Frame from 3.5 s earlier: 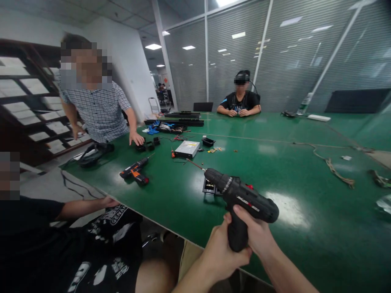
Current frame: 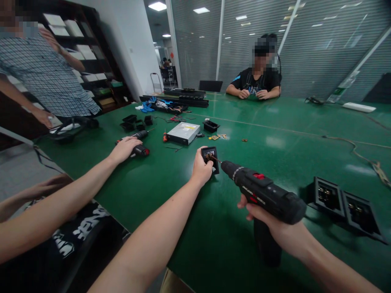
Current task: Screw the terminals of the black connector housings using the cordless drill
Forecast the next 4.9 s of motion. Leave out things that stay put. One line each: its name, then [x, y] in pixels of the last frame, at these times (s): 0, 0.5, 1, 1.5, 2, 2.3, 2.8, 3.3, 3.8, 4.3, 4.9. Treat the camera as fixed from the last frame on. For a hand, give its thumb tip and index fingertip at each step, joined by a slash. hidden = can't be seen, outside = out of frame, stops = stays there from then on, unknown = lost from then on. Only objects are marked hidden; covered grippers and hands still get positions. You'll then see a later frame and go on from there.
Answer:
black cordless drill: [266, 199] [261, 200] [254, 202] [245, 205] [247, 203] [246, 204] stops
right hand: [247, 203]/[241, 196] [242, 205]/[239, 201] [236, 208]/[237, 207] [233, 216]/[235, 206] [231, 209]/[230, 204] [230, 211]/[230, 206] stops

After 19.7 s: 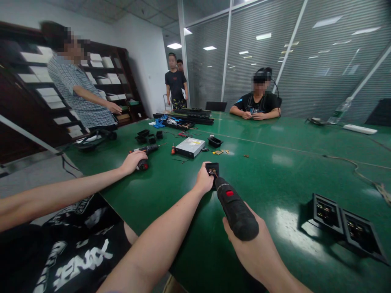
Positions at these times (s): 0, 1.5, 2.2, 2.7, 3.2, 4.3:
black cordless drill: [237, 213] [237, 213] [239, 213] [245, 214] [245, 213] [240, 214]

